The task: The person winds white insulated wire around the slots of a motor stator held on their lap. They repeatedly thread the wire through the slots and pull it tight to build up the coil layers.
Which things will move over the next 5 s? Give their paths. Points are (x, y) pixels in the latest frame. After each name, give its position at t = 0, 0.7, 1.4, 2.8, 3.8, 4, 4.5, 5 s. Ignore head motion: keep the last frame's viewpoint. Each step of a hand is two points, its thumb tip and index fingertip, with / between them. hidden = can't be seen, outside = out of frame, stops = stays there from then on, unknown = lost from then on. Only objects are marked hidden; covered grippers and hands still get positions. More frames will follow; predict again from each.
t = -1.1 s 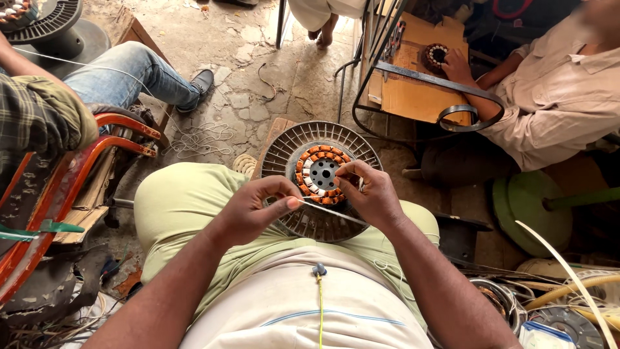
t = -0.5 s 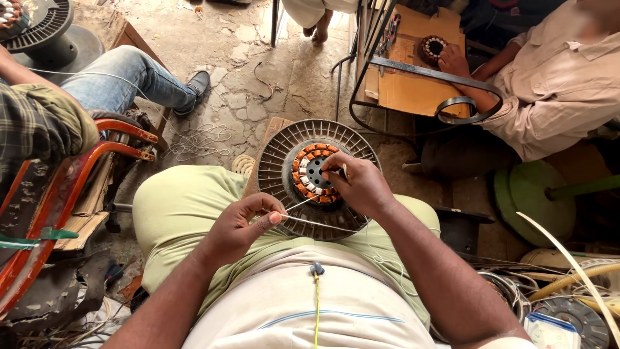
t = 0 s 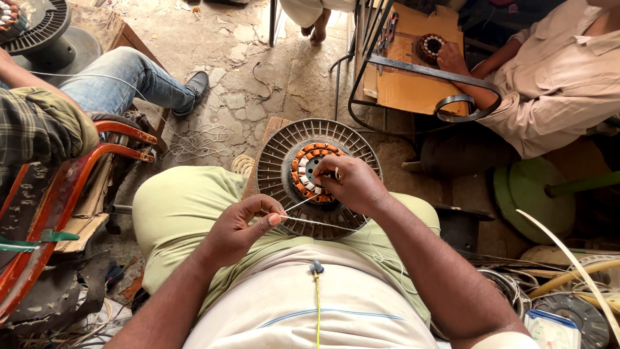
white insulated wire: (295, 219) (296, 222) (316, 236) (320, 183) (323, 206) (320, 206) (327, 212) (345, 219)
left hand: (279, 220)/(280, 221) (280, 224)/(281, 224) (294, 233)/(295, 230) (305, 177)/(306, 159) (318, 248)/(324, 234) (315, 261)/(318, 251) (179, 239)/(194, 242) (51, 242)/(63, 251)
right hand: (317, 184)/(317, 177) (343, 193)/(355, 154) (340, 254)/(334, 243) (340, 214)/(340, 196) (337, 248)/(337, 244) (330, 253)/(327, 238) (321, 245)/(319, 238) (356, 260)/(355, 248)

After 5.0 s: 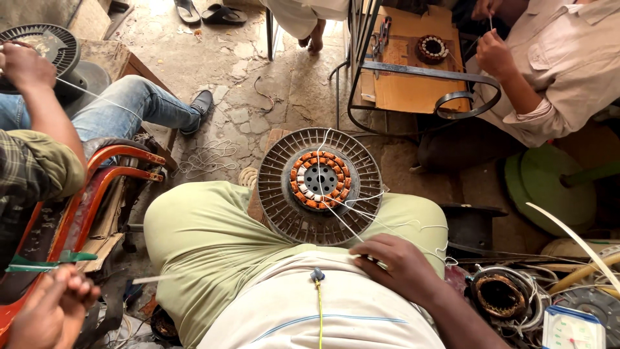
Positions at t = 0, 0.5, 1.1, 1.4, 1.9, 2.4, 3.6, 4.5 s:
white insulated wire: (344, 224) (372, 229) (337, 231) (340, 225) (342, 216) (356, 210) (455, 186) (330, 211)
left hand: (64, 268)/(76, 275) (134, 298)/(135, 300) (278, 225)/(276, 213) (317, 220)/(325, 199) (323, 217)/(336, 200) (323, 222)/(335, 200) (323, 225)/(333, 200) (318, 239)/(323, 213)
right hand: (356, 265)/(353, 253) (418, 275)/(417, 259) (412, 239)/(416, 222) (402, 223)/(402, 207) (383, 192)/(381, 187) (414, 174)/(418, 161) (562, 164)/(573, 159) (345, 229)/(342, 221)

